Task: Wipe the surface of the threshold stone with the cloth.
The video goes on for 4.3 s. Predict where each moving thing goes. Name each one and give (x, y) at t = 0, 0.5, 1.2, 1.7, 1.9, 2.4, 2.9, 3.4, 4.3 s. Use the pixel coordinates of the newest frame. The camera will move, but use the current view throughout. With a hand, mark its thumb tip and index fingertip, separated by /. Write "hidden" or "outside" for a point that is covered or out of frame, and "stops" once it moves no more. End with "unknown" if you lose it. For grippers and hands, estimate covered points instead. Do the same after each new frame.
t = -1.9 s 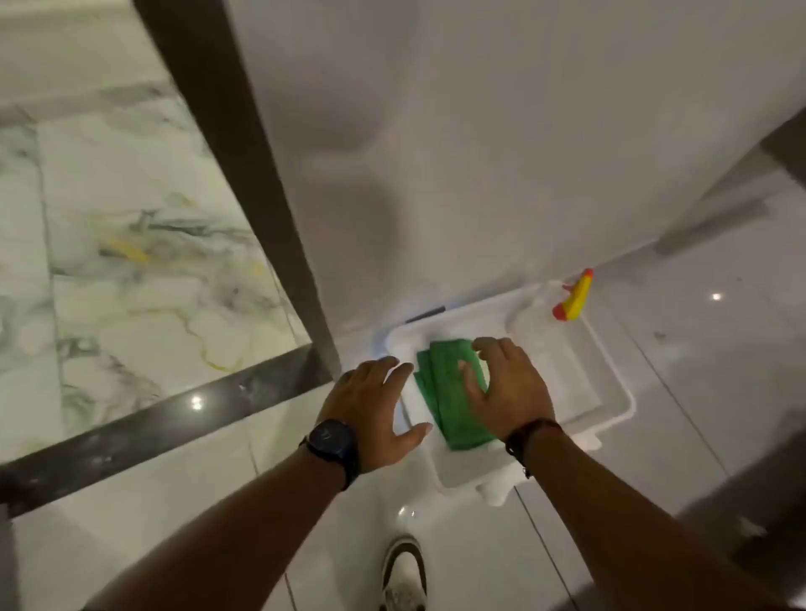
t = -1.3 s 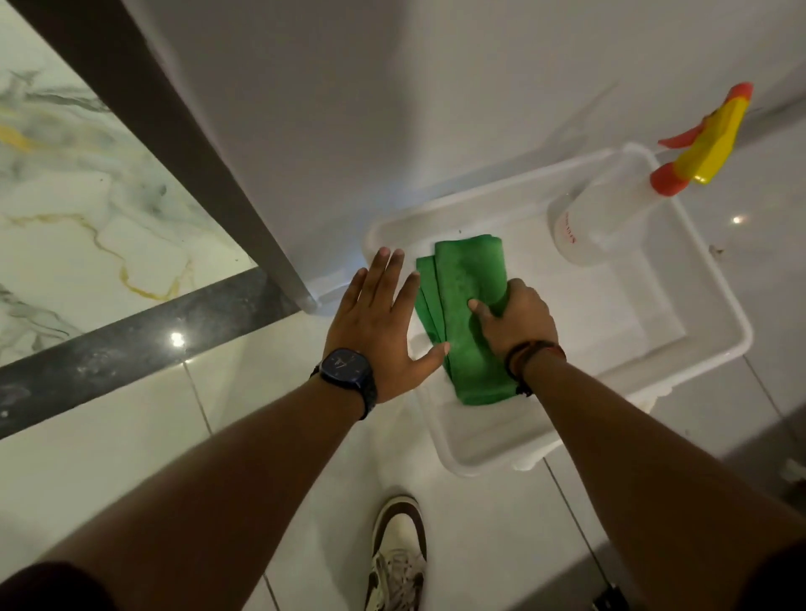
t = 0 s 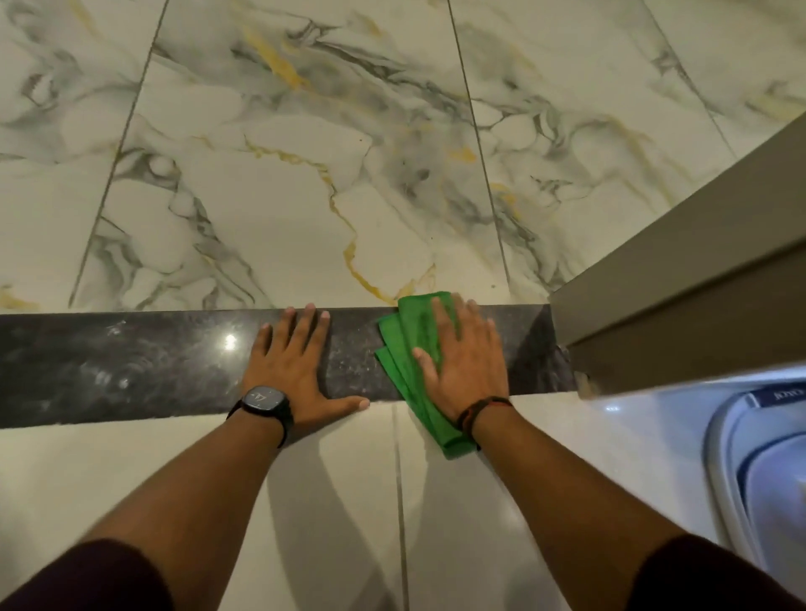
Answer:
green cloth: (428, 370) (415, 342) (467, 343) (502, 376) (513, 357) (395, 362) (406, 359) (325, 380) (260, 369)
left hand: (369, 393)/(324, 306) (369, 399)/(322, 315) (369, 399)/(322, 311) (367, 401)/(322, 309) (368, 402)/(321, 311) (326, 405)/(274, 309) (303, 415)/(250, 316) (269, 423)/(213, 318) (208, 427)/(141, 312)
right hand: (418, 347)/(440, 299) (375, 328)/(392, 289) (433, 318)/(448, 285) (471, 365)/(477, 323) (485, 333)/(501, 299) (360, 369)/(359, 324) (377, 342)/(394, 304) (290, 395)/(287, 348) (217, 380)/(212, 334)

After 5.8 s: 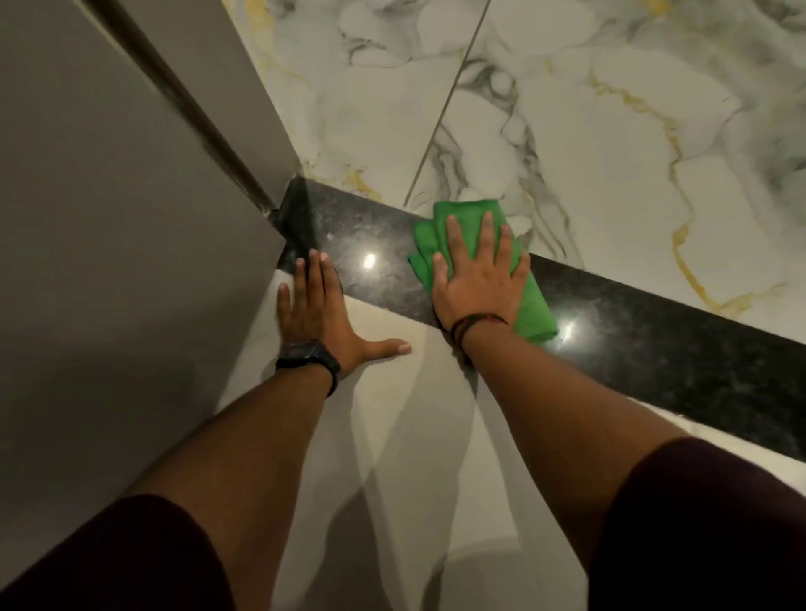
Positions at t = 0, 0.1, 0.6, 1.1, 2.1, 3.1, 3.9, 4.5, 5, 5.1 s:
green cloth: (480, 275) (431, 256) (410, 241) (407, 276) (536, 304) (710, 357) outside (749, 439) (792, 430) outside
left hand: (410, 349)/(322, 252) (408, 349)/(312, 253) (410, 344)/(308, 250) (407, 342)/(302, 247) (445, 342)/(407, 225) (545, 374)/(513, 256) (676, 435)/(666, 301) (683, 439)/(668, 305) (753, 419)/(727, 337) outside/(798, 357)
right hand: (440, 256)/(455, 218) (388, 249)/(397, 208) (367, 238)/(369, 198) (364, 297)/(347, 259) (500, 298)/(509, 255) (670, 324)/(697, 292) outside (798, 409)/outside outside outside

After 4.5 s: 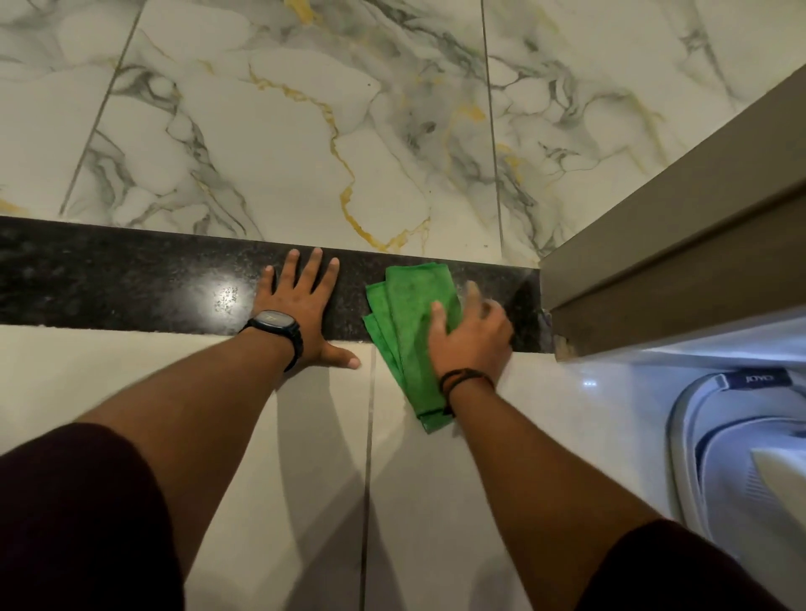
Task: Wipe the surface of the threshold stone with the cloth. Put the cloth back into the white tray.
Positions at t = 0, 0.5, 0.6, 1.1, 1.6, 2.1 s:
green cloth: (418, 343) (425, 324) (456, 321) hidden outside outside
left hand: (363, 359)/(332, 253) (387, 324)/(367, 265) (405, 326)/(383, 264) unknown
right hand: (434, 308)/(469, 287) (441, 304)/(455, 298) (466, 301)/(482, 295) unknown

